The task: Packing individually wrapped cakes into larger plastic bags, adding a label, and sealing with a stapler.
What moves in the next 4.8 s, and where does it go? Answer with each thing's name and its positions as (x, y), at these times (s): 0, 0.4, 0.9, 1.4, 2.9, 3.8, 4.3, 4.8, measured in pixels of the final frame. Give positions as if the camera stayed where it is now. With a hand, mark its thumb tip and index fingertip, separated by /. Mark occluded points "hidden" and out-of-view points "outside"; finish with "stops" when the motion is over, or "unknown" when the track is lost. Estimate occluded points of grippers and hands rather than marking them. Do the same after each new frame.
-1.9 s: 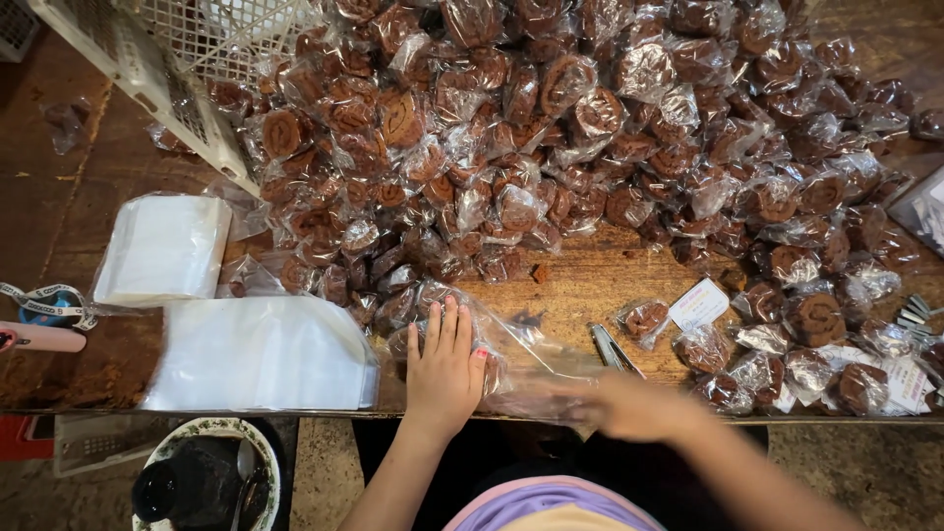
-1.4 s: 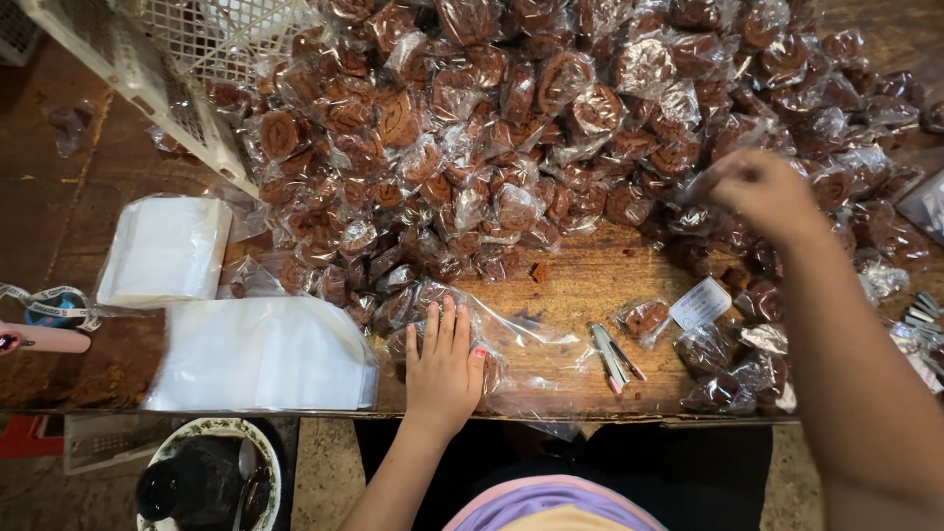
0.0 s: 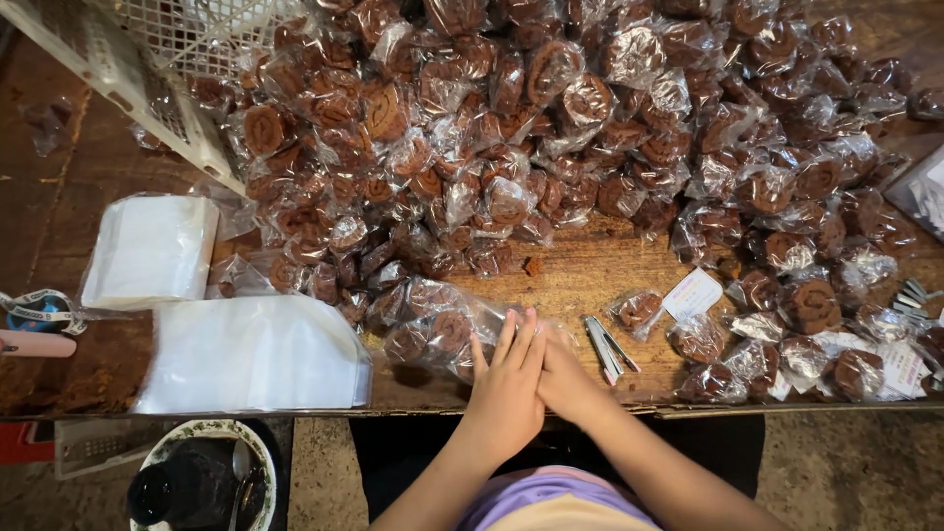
clear plastic bag of cakes: (472, 336) (471, 330) (469, 329) (469, 329) (457, 329) (464, 329) (469, 331) (502, 352)
white paper label: (692, 295) (692, 295) (692, 295) (692, 295) (572, 337) (448, 322) (451, 321) (462, 331)
wrapped chocolate roll cake: (556, 347) (512, 318) hidden hidden hidden hidden hidden hidden
left hand: (533, 388)/(544, 327) (564, 386)/(571, 325) (504, 383)/(499, 307) (501, 368)/(500, 310) (541, 352)/(531, 356) (481, 382)/(485, 305) (481, 373)/(500, 328) (509, 366)/(516, 347)
right hand: (514, 355)/(509, 319) (544, 326)/(537, 323) (500, 353)/(488, 326) (502, 398)/(492, 383) (607, 335)/(598, 327) (512, 327)/(509, 319) (564, 383)/(532, 359) (614, 371)/(602, 368)

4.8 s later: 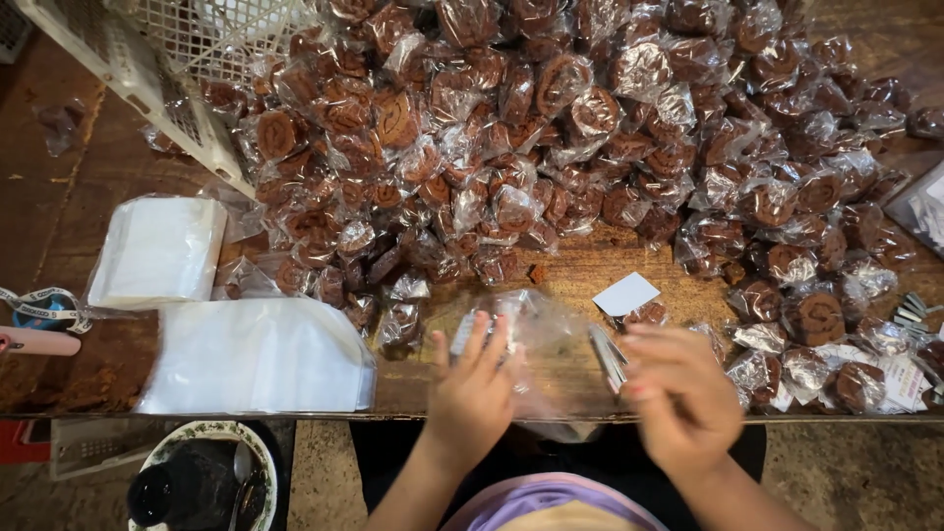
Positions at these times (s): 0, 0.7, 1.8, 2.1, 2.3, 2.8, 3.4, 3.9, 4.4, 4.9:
clear plastic bag of cakes: (509, 354) (551, 356) (553, 379) (565, 369) (571, 368) (569, 370) (570, 409) (582, 409) hidden hidden
small metal stapler: (608, 358) hidden hidden hidden (613, 354) (603, 343) (589, 361) (597, 355) (604, 372) (610, 385)
left hand: (515, 368)/(522, 350) (541, 348)/(549, 311) (540, 338)/(553, 345) (547, 372)/(556, 331) (562, 378)/(553, 332) (558, 367)/(557, 314) (566, 393)/(560, 378) (554, 372)/(556, 367) (374, 362)/(350, 370) (325, 369)/(334, 357)
right hand: (622, 375)/(610, 372) (558, 394)/(551, 402) (585, 338)/(588, 357) (609, 366)/(610, 341) (603, 375)/(610, 343) (583, 326)/(580, 350) (564, 332)/(566, 365) (592, 362)/(569, 356) (904, 260)/(905, 261) (601, 360)/(609, 339)

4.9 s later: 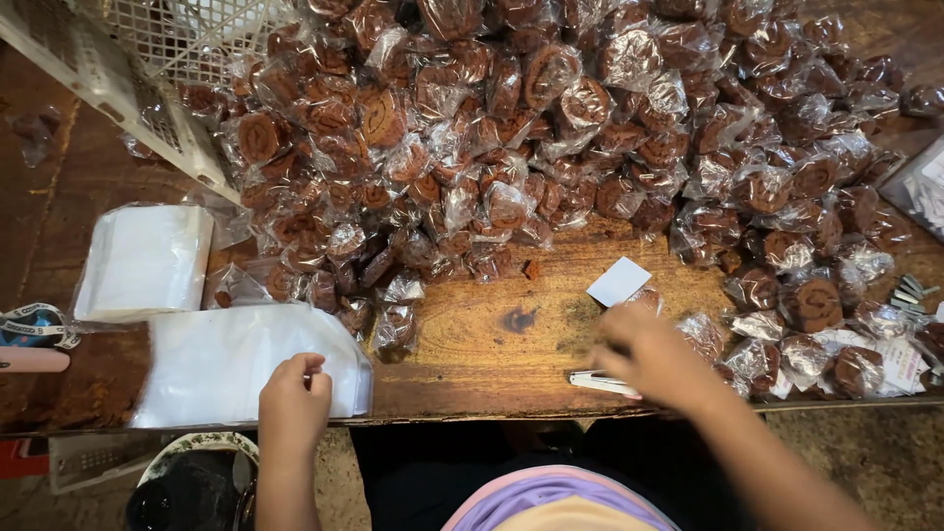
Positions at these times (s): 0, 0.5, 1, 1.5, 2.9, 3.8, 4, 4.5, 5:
clear plastic bag of cakes: (263, 364) (375, 347) (387, 350) (385, 350) (449, 324) (444, 324) (442, 321) (440, 349) (429, 325)
white paper label: (618, 282) (618, 282) (599, 267) (653, 260) stops
wrapped chocolate roll cake: hidden (766, 186) (766, 186) (766, 186) (509, 329) hidden hidden hidden hidden
wrapped chocolate roll cake: hidden hidden hidden hidden (636, 197) (555, 346) (533, 327) hidden hidden
wrapped chocolate roll cake: hidden hidden hidden hidden (601, 236) (601, 236) (601, 236) (601, 236) (543, 249)
left hand: (315, 377)/(325, 364) (466, 376)/(466, 332) (473, 379)/(475, 369) (473, 374)/(469, 331) (516, 369)/(525, 315) (514, 365)/(526, 308) (516, 366)/(529, 305) (527, 358)/(520, 333) (497, 352)/(506, 313)
right hand: (595, 357)/(602, 335) (680, 265)/(664, 256) (603, 277)/(604, 277) (735, 208)/(760, 166) (521, 350)/(507, 338) (544, 337)/(524, 329) (529, 319)/(520, 298) (531, 339)/(520, 333) (548, 278)/(552, 257)

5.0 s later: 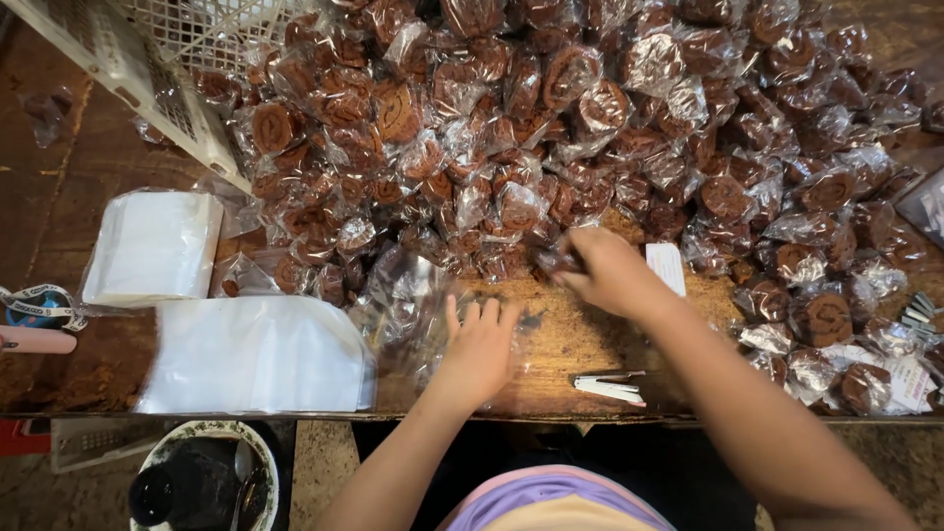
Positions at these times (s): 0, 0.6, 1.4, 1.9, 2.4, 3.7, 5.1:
clear plastic bag of cakes: (440, 327) (451, 327) (463, 336) (506, 352) (541, 360) (548, 362) (512, 350)
wrapped chocolate roll cake: (558, 257) (561, 285) (538, 366) hidden hidden hidden hidden
wrapped chocolate roll cake: (705, 352) (705, 352) (705, 352) (705, 352) (705, 352) (705, 352) (653, 390)
left hand: (506, 357)/(516, 318) (525, 400)/(537, 391) (494, 395)/(526, 342) (576, 476)/(618, 415) (528, 341)/(532, 300) (549, 364)/(548, 315) (547, 386)/(555, 360)
right hand: (560, 285)/(565, 264) (552, 312)/(559, 286) (535, 369)/(523, 345) (520, 365)/(521, 332) (520, 360)/(549, 314) (555, 390)/(554, 372) (659, 392)/(615, 366)

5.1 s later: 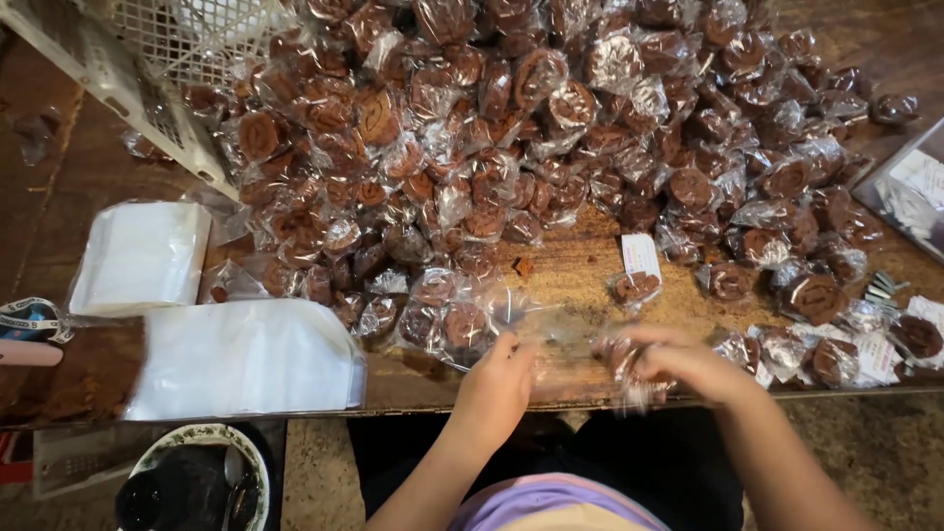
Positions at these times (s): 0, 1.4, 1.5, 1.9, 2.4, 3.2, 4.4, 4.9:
wrapped chocolate roll cake: hidden (689, 370) (727, 358) (654, 339) hidden hidden hidden hidden
wrapped chocolate roll cake: (736, 351) (736, 351) (736, 351) (736, 351) (742, 325) (620, 376) (539, 331) hidden
left hand: (529, 365)/(536, 339) (514, 353)/(478, 298) (513, 353)/(478, 299) (512, 352)/(480, 299) (512, 349)/(482, 298) (542, 370)/(547, 334) (511, 381)/(517, 302) (530, 375)/(517, 304)
right hand: (636, 364)/(594, 343) (698, 386)/(684, 362) (710, 375)/(703, 364) (681, 354)/(682, 331) (743, 323)/(760, 311) (606, 357)/(573, 344) (534, 334)/(524, 324) (534, 376)/(515, 367)

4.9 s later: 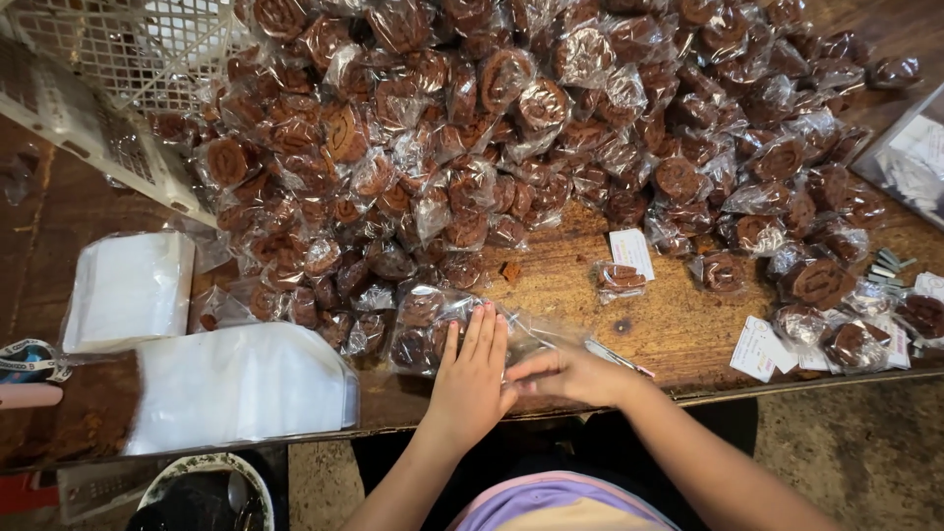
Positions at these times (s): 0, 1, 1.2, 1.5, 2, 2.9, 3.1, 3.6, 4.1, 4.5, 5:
clear plastic bag of cakes: (479, 336) (481, 350) (482, 344) (477, 340) (477, 339) (463, 339) (465, 338) (490, 342) (563, 379) (508, 384) (527, 367)
white paper label: (631, 252) (631, 252) (625, 254) (646, 246) (664, 308) (438, 334) (447, 334) hidden hidden hidden hidden
left hand: (521, 389)/(501, 319) (504, 393)/(497, 320) (508, 386)/(494, 315) (511, 394)/(492, 314) (504, 354)/(479, 307) (476, 387)/(475, 314) (469, 384)/(495, 328) (513, 396)/(525, 331) (557, 412)/(586, 392) (514, 367)/(552, 368) (531, 372)/(521, 343)
right hand: (523, 392)/(504, 383) (632, 302)/(581, 294) (638, 258)/(612, 235) (665, 253)/(658, 240) (694, 308)/(687, 300) (483, 322)/(493, 335) (545, 381)/(514, 370) (541, 365)/(529, 363) (626, 240)/(638, 276) (522, 368)/(506, 345) (519, 378)/(512, 367)

